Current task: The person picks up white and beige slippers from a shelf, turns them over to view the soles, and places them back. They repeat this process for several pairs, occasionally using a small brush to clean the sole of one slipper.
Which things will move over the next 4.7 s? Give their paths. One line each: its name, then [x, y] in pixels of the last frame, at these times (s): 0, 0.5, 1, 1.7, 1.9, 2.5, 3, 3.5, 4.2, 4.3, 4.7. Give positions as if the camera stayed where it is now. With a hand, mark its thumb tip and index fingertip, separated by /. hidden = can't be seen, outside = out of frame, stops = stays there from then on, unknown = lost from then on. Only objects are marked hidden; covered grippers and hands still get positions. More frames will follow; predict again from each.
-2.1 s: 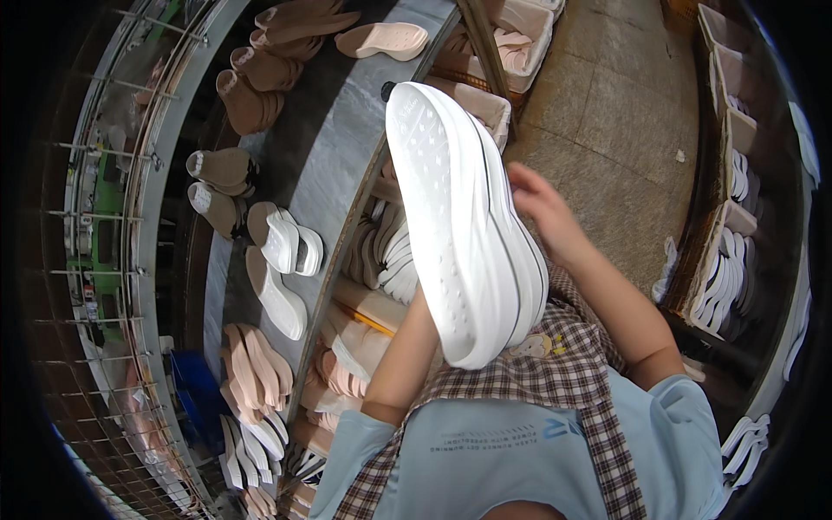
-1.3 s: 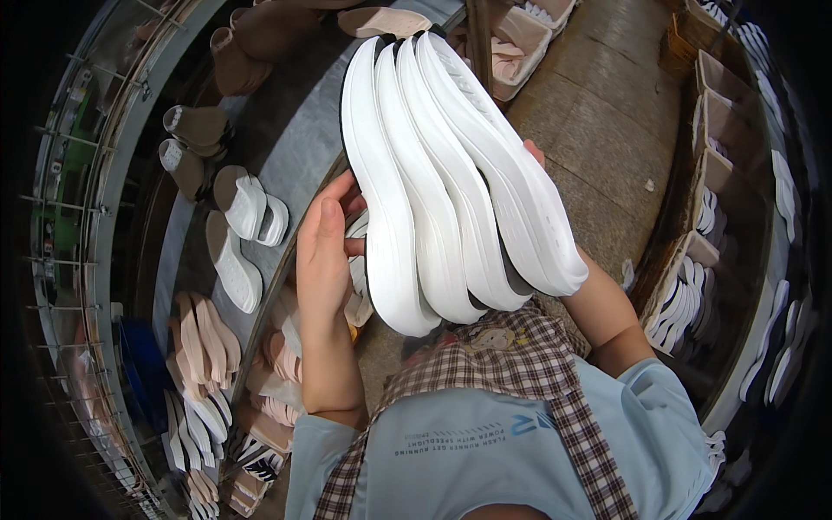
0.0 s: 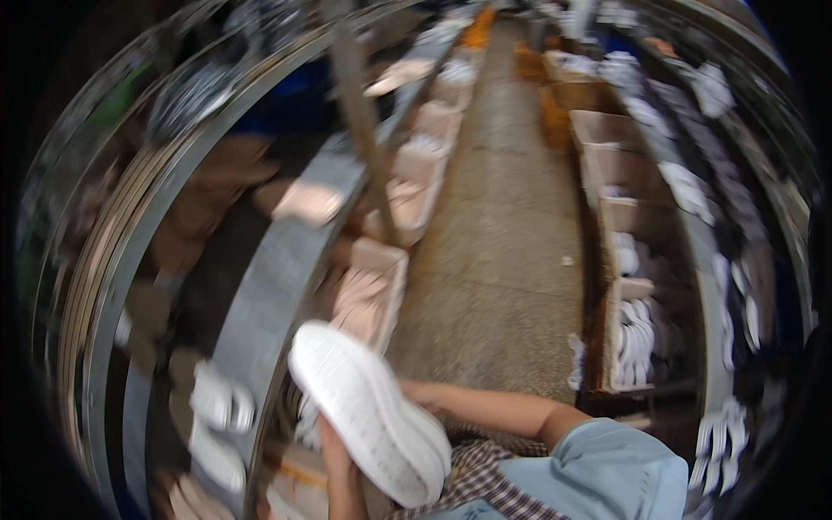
stack of white soles with black treads: [370, 413] [376, 400] [408, 412] [485, 480] [479, 491] [261, 410] [231, 363] [264, 372] [274, 367] stops
single white perforated sole: [205, 390] [201, 380] [351, 428] [476, 496] [474, 505] [222, 428] [193, 373] [231, 360] hidden hidden hidden
left hand: [331, 409]/[326, 393] [237, 411]/[212, 389] [371, 501]/[364, 481] [417, 488]/[427, 469] [415, 506]/[421, 483] [263, 461]/[260, 456] [232, 416]/[219, 417] [240, 401]/[223, 389] [271, 375]/[256, 357] [271, 376]/[256, 359] [278, 383]/[258, 369]
right hand: [382, 399]/[362, 384] [378, 384]/[369, 376] [398, 384]/[382, 385] [460, 465]/[456, 478] [454, 472]/[455, 482] [319, 404]/[314, 396] [267, 382]/[270, 372] [275, 387]/[277, 383] [279, 389]/[280, 384] [281, 391]/[281, 383] [322, 435]/[314, 429]

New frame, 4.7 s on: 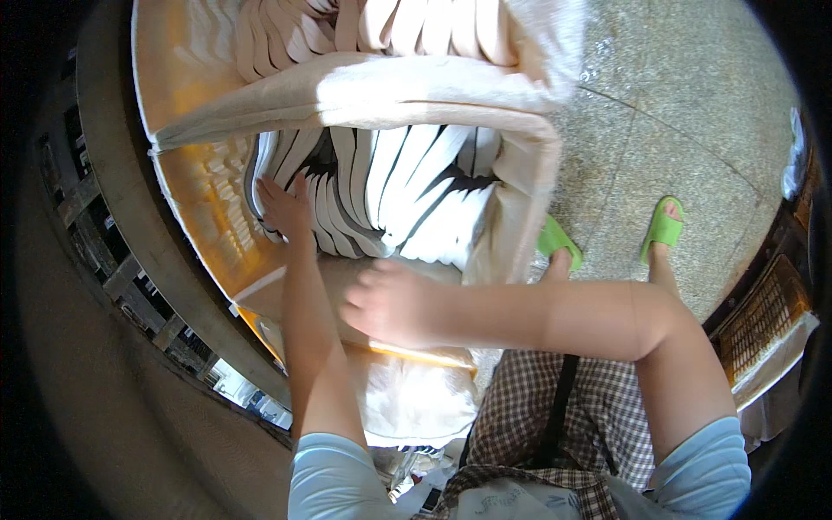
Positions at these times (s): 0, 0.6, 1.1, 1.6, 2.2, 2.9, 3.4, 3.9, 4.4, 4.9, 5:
stack of white soles with black treads: [67, 340] [67, 340] [71, 322] [69, 303] hidden hidden hidden hidden hidden hidden hidden
left hand: [306, 179]/[267, 176] [482, 500]/[422, 514] [80, 327]/[107, 306] [71, 300]/[83, 281] unknown
right hand: [391, 319]/[373, 308] [752, 266]/[753, 242] [747, 310]/[753, 294] [700, 344]/[707, 305] unknown

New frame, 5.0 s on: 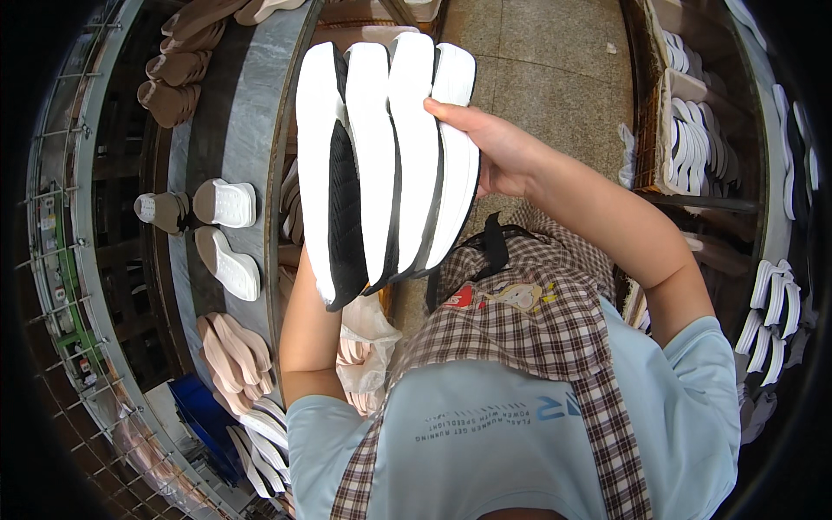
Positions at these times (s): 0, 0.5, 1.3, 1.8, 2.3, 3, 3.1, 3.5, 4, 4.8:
stack of white soles with black treads: [385, 166] [378, 162] [377, 146] [363, 128] [372, 129] [426, 145] [422, 147] [340, 146] [246, 136] [242, 223]
single white sole with black tread: hidden hidden hidden hidden hidden [455, 101] [442, 103] [312, 101] [234, 106] [220, 119]
left hand: [350, 140]/[386, 126] [340, 150]/[376, 135] [339, 131]/[373, 115] [324, 130]/[355, 112] [307, 141]/[337, 117] [356, 186]/[383, 156] [351, 191]/[373, 158] [267, 188]/[291, 159] [202, 154]/[215, 136] [210, 222]/[221, 167]
right hand: [429, 103]/[419, 132] [420, 100]/[425, 120] [415, 106]/[439, 94] [424, 143]/[432, 87] [447, 159]/[437, 77] [521, 149]/[479, 98] [511, 170]/[471, 105] [347, 124]/[328, 92] [226, 103]/[224, 88] [307, 34]/[287, 50]

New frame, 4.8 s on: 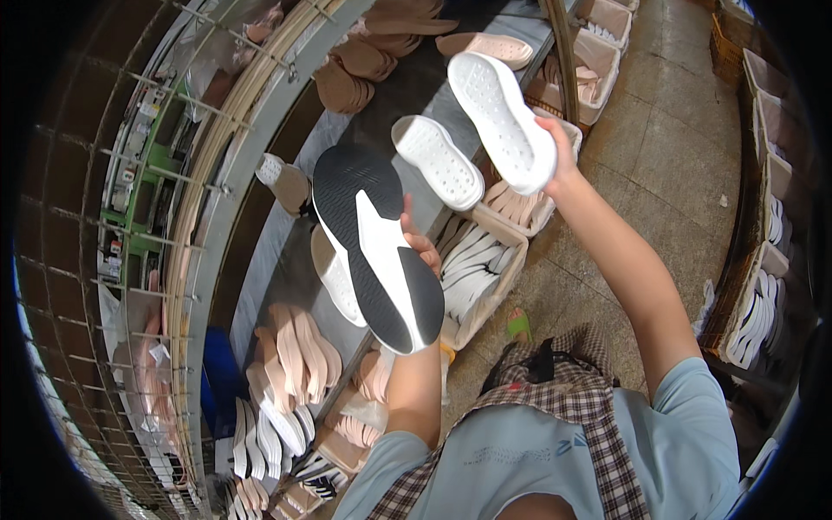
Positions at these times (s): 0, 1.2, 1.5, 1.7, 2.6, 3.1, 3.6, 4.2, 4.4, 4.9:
stack of white soles with black treads: [377, 247] [546, 281] [549, 278] [538, 281] [393, 274] [363, 213] stops
stack of three white soles with black treads: [285, 183] [285, 183] [285, 183] [285, 183] [285, 183] [285, 183] [285, 183] [275, 160] [309, 127] [595, 226]
left hand: [373, 244]/[409, 199] [462, 272]/[515, 233] [505, 275]/[518, 230] [520, 303]/[528, 243] [342, 251]/[362, 233] [323, 198]/[340, 198] [277, 209]/[278, 214] [265, 180]/[276, 178] [278, 164]/[297, 162] [510, 283]/[518, 261]
right hand: [536, 120]/[505, 118] [650, 272]/[597, 249] [622, 307]/[593, 250] [590, 328]/[582, 249] [575, 319]/[568, 249] [551, 332]/[550, 303] [528, 312]/[530, 288] [510, 301]/[515, 277] [516, 250]/[518, 223] [603, 271]/[607, 217]

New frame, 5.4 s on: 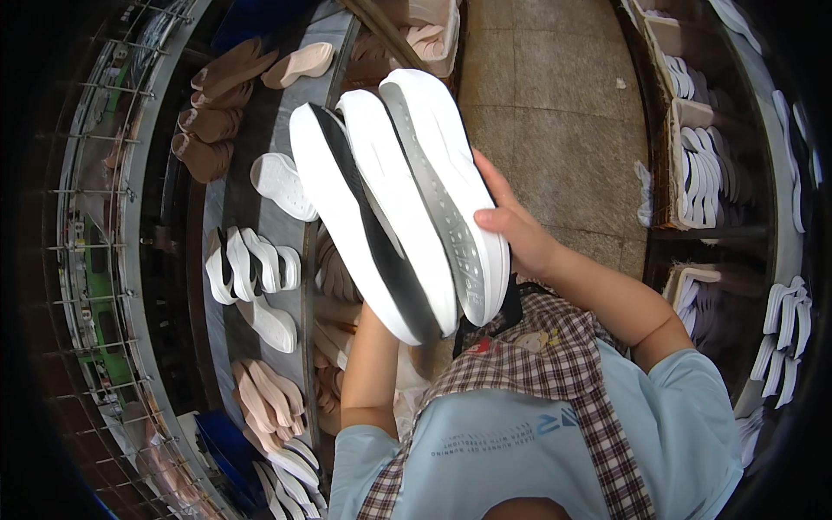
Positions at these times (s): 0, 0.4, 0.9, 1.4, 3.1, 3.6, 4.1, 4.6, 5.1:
stack of three white soles with black treads: [403, 208] [445, 236] [451, 245] [438, 221] [412, 231] [425, 221] [400, 242] [410, 216] [407, 221]
left hand: [399, 205]/[410, 188] [450, 214]/[464, 198] [458, 220]/[478, 213] [428, 212]/[448, 209] [372, 239]/[393, 216] [380, 235]/[394, 215] [386, 235]/[407, 218] [333, 254]/[363, 199] [354, 223]/[377, 189]
right hand: [476, 213]/[462, 156] [479, 185]/[462, 207] [486, 193]/[465, 226] [474, 201]/[452, 204] [465, 206]/[437, 181] [479, 200]/[452, 200] [461, 254]/[439, 218] [541, 166]/[479, 160] [522, 200]/[462, 194]

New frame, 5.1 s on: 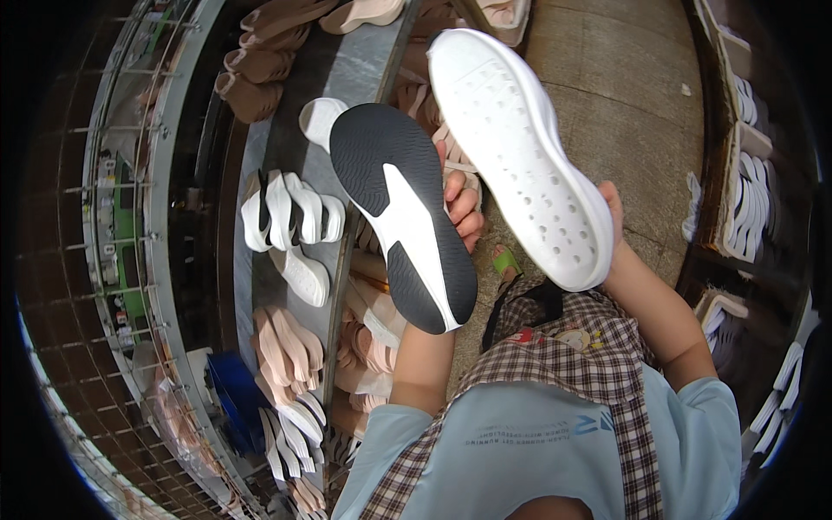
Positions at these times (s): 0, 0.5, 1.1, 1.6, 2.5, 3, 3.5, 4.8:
stack of three white soles with black treads: [468, 188] [478, 203] [336, 331] [299, 282] [284, 267] stops
single white sole with black tread: [322, 123] [322, 123] [322, 123] [322, 123] [395, 119] [377, 253] [340, 455] [341, 485]
left hand: [414, 183]/[444, 150] [433, 188]/[460, 168] [296, 327]/[306, 306] [263, 273]/[272, 266] [264, 315]/[223, 312] [387, 363]/[325, 376] [376, 448]/[336, 412] [336, 495]/[320, 484]
right hand: [596, 192]/[533, 171] [566, 232]/[519, 184] [422, 323]/[397, 287] [419, 167]/[425, 144] [492, 140]/[454, 161] [518, 234]/[476, 236] [366, 442]/[355, 424] [362, 442]/[366, 447]

